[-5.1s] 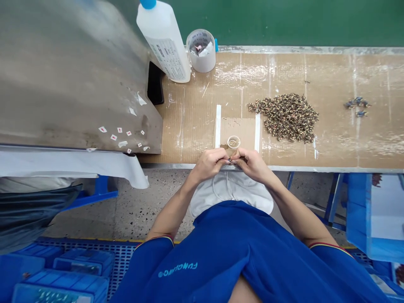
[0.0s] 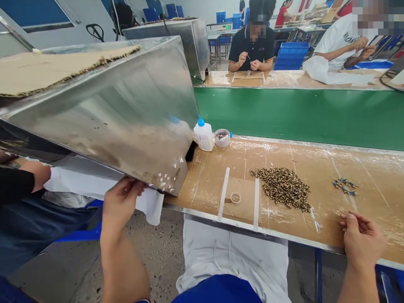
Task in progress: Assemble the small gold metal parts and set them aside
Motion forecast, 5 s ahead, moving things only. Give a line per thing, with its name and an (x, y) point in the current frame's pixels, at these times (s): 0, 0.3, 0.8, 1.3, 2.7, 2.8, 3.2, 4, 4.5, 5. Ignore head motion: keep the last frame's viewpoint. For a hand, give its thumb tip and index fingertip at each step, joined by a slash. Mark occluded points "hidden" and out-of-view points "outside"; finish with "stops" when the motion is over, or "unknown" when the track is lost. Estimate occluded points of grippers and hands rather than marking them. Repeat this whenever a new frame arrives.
small blue-gray piece: hidden hidden (227, 218) (230, 211) (234, 208) (234, 207) (232, 203) (237, 208) stops
thin applicator stick: hidden hidden hidden hidden hidden hidden (239, 195) (243, 205) (242, 206) (246, 199)
left hand: (147, 176)/(144, 178) (185, 210)/(184, 208) (228, 216)/(226, 215) (229, 209)/(231, 209) (236, 208)/(236, 210) (234, 207)/(235, 209) (233, 204)/(233, 208) (237, 208)/(239, 211) (236, 209)/(239, 212) (234, 208)/(237, 209)

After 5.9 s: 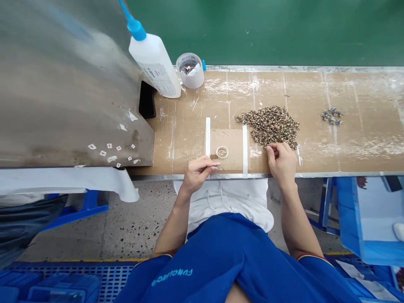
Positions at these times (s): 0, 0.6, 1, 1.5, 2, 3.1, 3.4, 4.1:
small gold metal part: hidden (237, 164) (225, 165) (224, 168) stops
left hand: (217, 166)/(220, 167) (223, 168)/(222, 173) (223, 169)/(222, 174) (224, 171)/(222, 175) (223, 169)/(220, 177) stops
right hand: (267, 147)/(266, 151) (237, 163)/(238, 165) (226, 166)/(226, 166) (222, 170)/(226, 171) (222, 169)/(226, 174) stops

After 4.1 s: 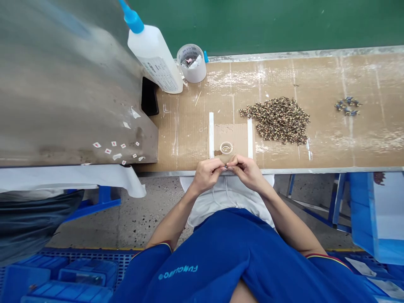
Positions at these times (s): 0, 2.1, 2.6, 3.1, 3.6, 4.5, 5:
small blue-gray piece: hidden hidden hidden hidden (212, 154) (220, 163) (219, 162)
right hand: (226, 166)/(229, 171) (322, 123)/(317, 118) (347, 128)/(351, 120) (298, 132)/(305, 119) (312, 135)/(317, 126) (233, 148)/(234, 142) (225, 144)/(225, 149)

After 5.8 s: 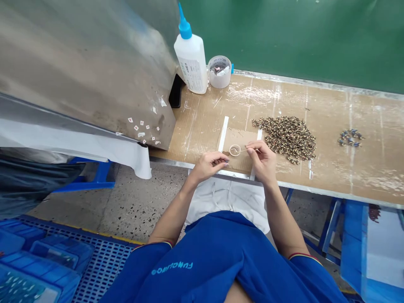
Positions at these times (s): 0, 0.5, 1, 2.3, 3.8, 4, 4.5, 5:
small gold metal part: hidden hidden hidden hidden (303, 175) (262, 176) (235, 161) (236, 161)
thin applicator stick: (244, 148) (238, 161) (237, 162) hidden hidden hidden hidden hidden
right hand: (247, 148)/(245, 151) (246, 158)/(243, 159) (241, 160)/(238, 161) (302, 160)/(297, 159) (300, 176)/(300, 176) (263, 177)/(261, 175) (236, 161)/(236, 161) (233, 162)/(234, 164)

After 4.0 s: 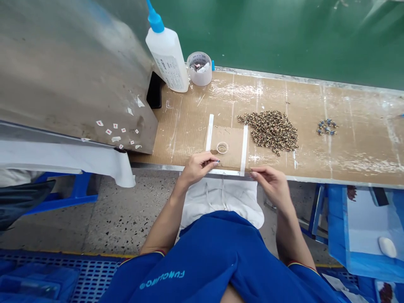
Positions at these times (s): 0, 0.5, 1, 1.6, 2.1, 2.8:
small gold metal part: (251, 171) (224, 159) (224, 159) (221, 160) (223, 159) (221, 164)
right hand: (251, 172)/(250, 170) (224, 159)/(225, 159) (221, 160)/(223, 162) (218, 161)/(221, 165) (221, 159)/(222, 163) (220, 163)/(223, 169)

